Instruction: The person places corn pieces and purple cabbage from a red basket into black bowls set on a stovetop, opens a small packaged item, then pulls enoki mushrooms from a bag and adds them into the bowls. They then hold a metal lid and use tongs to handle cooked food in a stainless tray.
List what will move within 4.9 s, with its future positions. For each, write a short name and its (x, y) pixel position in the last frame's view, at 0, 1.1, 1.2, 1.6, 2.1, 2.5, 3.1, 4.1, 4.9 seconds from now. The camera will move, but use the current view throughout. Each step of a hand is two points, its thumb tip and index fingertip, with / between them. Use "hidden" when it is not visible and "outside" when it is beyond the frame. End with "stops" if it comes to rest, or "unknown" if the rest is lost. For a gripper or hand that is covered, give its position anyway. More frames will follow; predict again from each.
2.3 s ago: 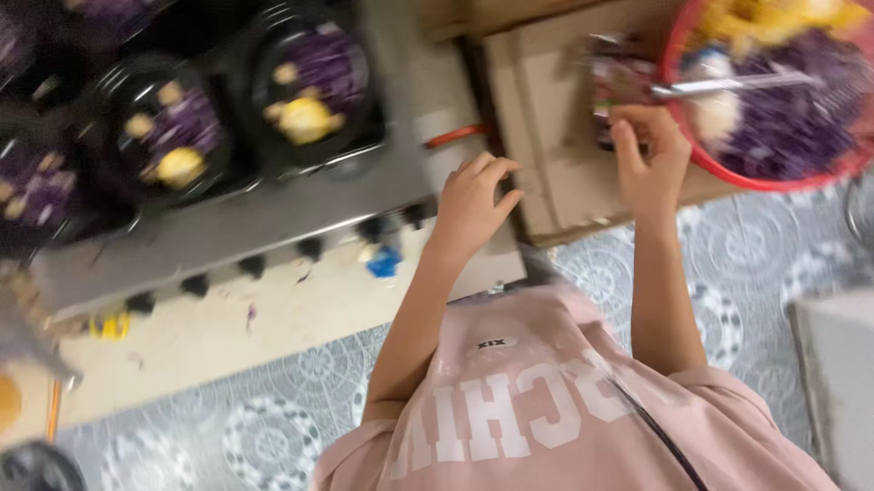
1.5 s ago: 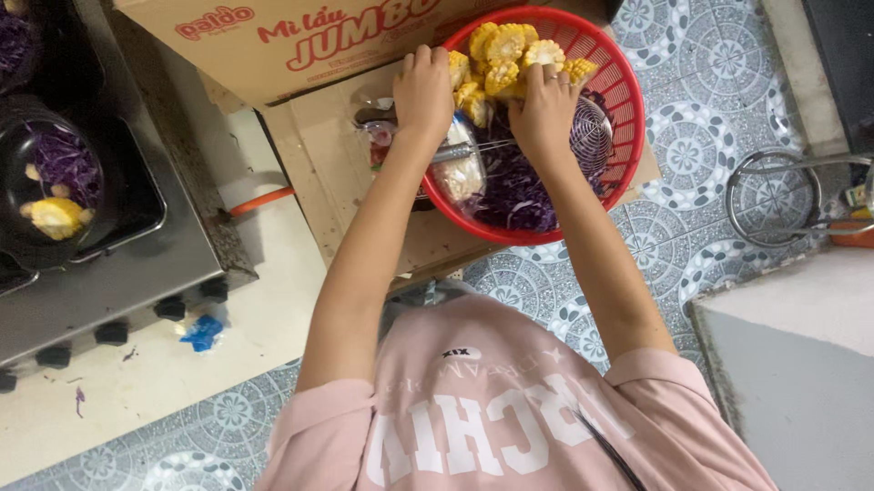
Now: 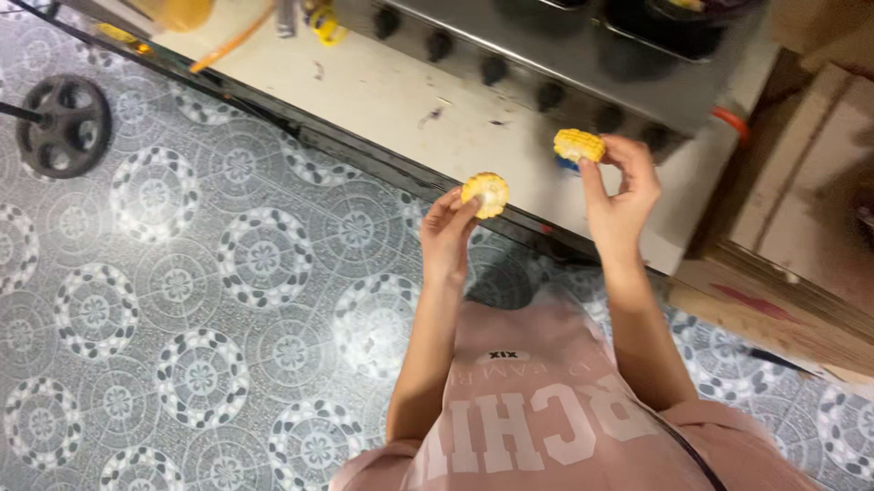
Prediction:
yellow corn piece: (485, 194) outside outside outside outside stops
yellow corn piece: (579, 145) outside outside outside outside outside stops
left hand: (472, 203)/(464, 189) outside outside outside outside outside (480, 138)/(496, 112) (749, 415)/(794, 391) outside
right hand: (585, 159)/(602, 140) outside outside outside outside outside (545, 158)/(560, 147) (720, 417)/(753, 412) outside

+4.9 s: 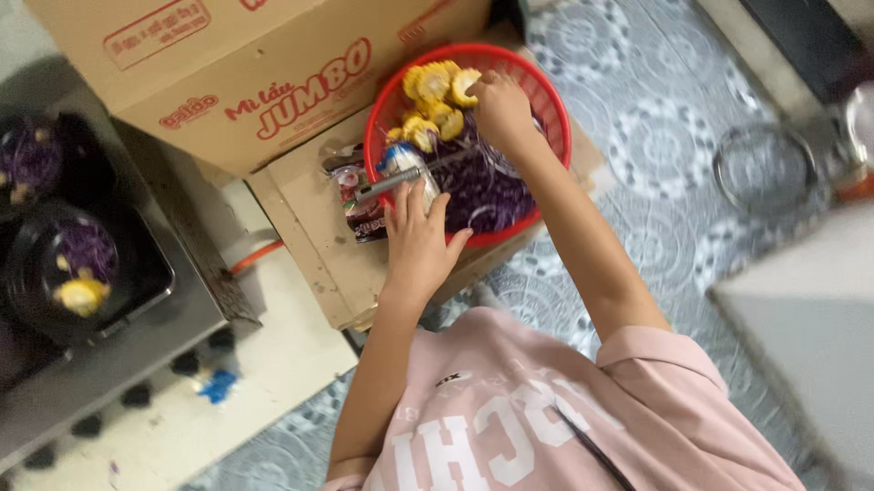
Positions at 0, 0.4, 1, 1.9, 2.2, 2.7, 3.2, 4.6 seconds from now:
yellow corn piece: (467, 87) (457, 72) (354, 176) outside outside outside stops
left hand: (468, 233)/(443, 196) (449, 210)/(419, 183) (357, 191)/(346, 183) (46, 334)/(33, 335) (46, 333)/(35, 327) (81, 318)/(71, 309) (283, 279)/(280, 255) (238, 282)/(224, 268)
right hand: (475, 101)/(464, 89) (455, 76)/(458, 59) (365, 173)/(345, 158) outside outside outside (379, 191)/(377, 191) (251, 172)/(242, 151)

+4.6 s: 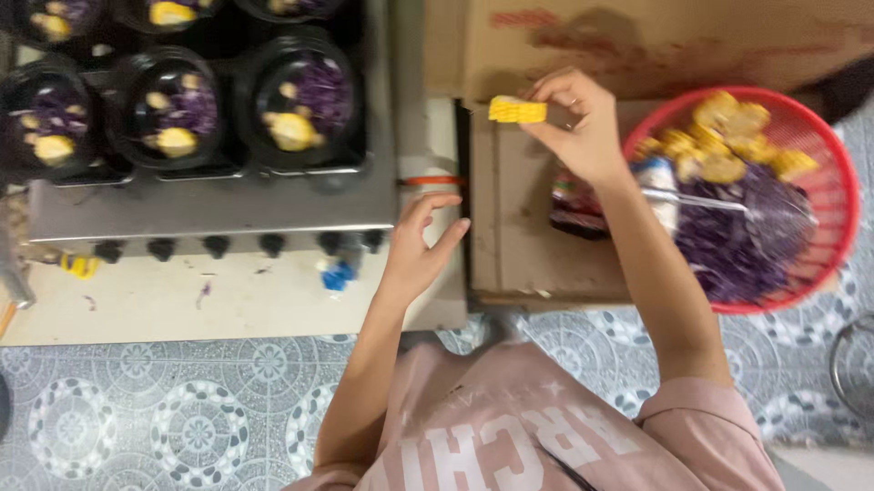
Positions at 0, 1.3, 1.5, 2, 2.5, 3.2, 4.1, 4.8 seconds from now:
yellow corn piece: (171, 14) (171, 14) outside (121, 11) hidden hidden hidden hidden
yellow corn piece: (518, 110) (328, 2) (328, 2) (328, 2) hidden hidden hidden hidden
cut enoki root end in blue wrapper: (336, 274) (336, 274) (336, 274) (336, 274) (336, 274) (336, 274) (350, 264) (64, 437)
left hand: (465, 223)/(455, 200) (245, 158)/(219, 133) (232, 163)/(204, 138) (255, 201)/(235, 180) (254, 256)/(253, 251) (272, 355)/(250, 337) (298, 340)/(286, 314) (91, 433)/(108, 416)
right hand: (528, 121)/(541, 98) (239, 18)/(228, 17) (225, 27)/(200, 13) (238, 150)/(214, 137) (366, 240)/(363, 224) (334, 316)/(339, 290) (354, 266)/(353, 239) (52, 448)/(37, 446)

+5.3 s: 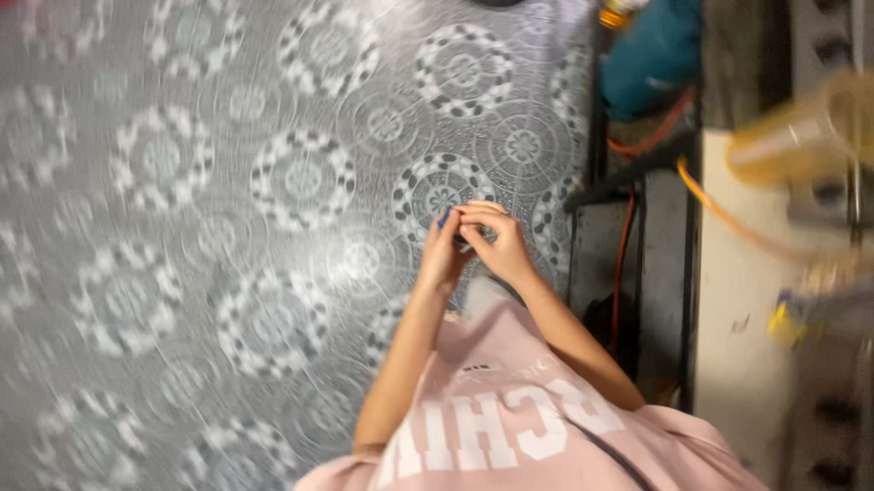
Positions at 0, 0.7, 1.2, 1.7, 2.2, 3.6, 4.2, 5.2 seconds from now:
cut enoki root end in blue wrapper: (455, 225) (248, 245) (142, 409) outside outside hidden hidden hidden
left hand: (453, 211)/(462, 208) (239, 252)/(237, 259) (146, 413)/(149, 417) outside outside outside outside outside
right hand: (469, 228)/(465, 219) (258, 249)/(225, 247) (158, 410)/(107, 426) outside outside outside outside outside

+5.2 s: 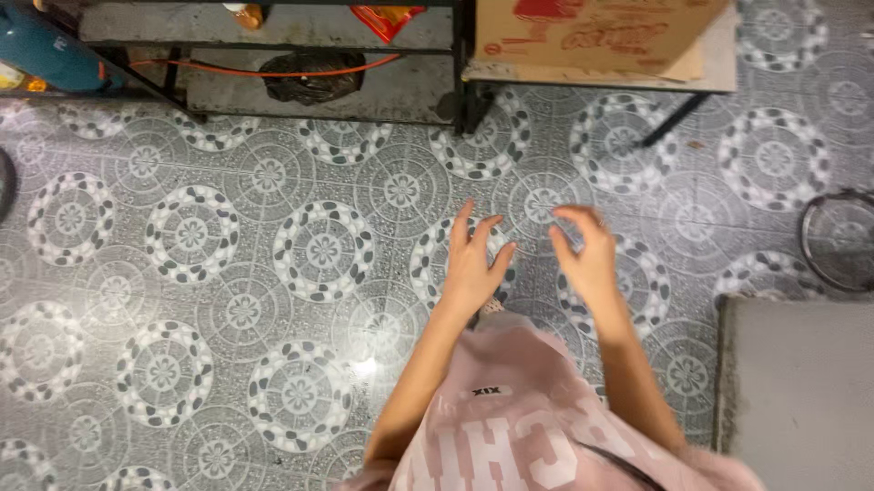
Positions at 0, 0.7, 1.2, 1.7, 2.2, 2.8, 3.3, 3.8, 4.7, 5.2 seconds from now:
left hand: (512, 247)/(498, 217) (509, 50)/(507, 28) outside outside outside outside outside outside outside outside
right hand: (550, 228)/(555, 212) outside outside outside outside outside outside outside outside outside

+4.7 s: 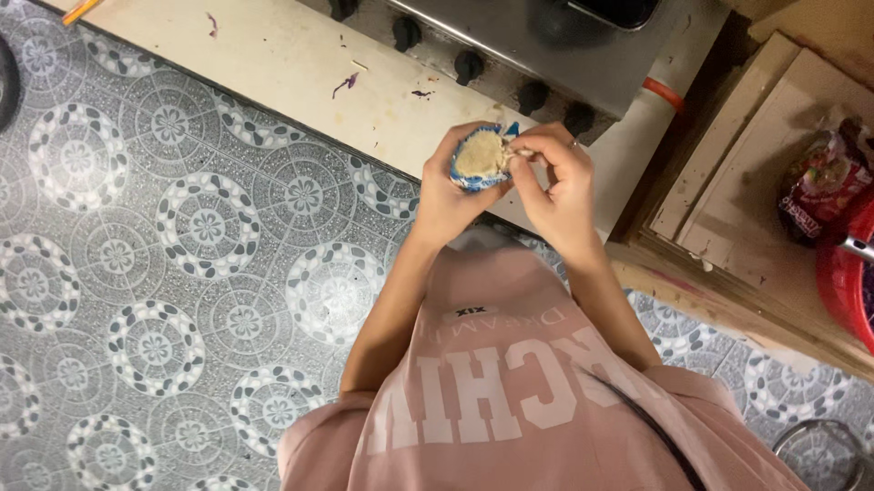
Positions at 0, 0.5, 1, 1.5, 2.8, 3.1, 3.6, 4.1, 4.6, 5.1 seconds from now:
blue and clear bag of enoki mushrooms: (479, 157) (498, 137) (498, 147) (509, 175) (514, 182) (518, 183) (523, 184) (524, 187) (527, 191) (531, 184)
left hand: (507, 182)/(491, 128) (515, 170)/(514, 120) (519, 173)/(519, 123) (521, 201)/(529, 151) (530, 211)/(536, 158) (536, 210)/(543, 158) (537, 220)/(553, 161) (541, 218)/(551, 162) (540, 226)/(554, 168) (539, 218)/(560, 161)
right hand: (511, 162)/(513, 150) (528, 141)/(530, 133) (519, 153)/(530, 145) (529, 185)/(540, 170) (533, 192)/(548, 176) (549, 183)/(553, 174) (535, 198)/(553, 178) (548, 192)/(553, 174) (549, 192)/(558, 181) (543, 200)/(558, 172)

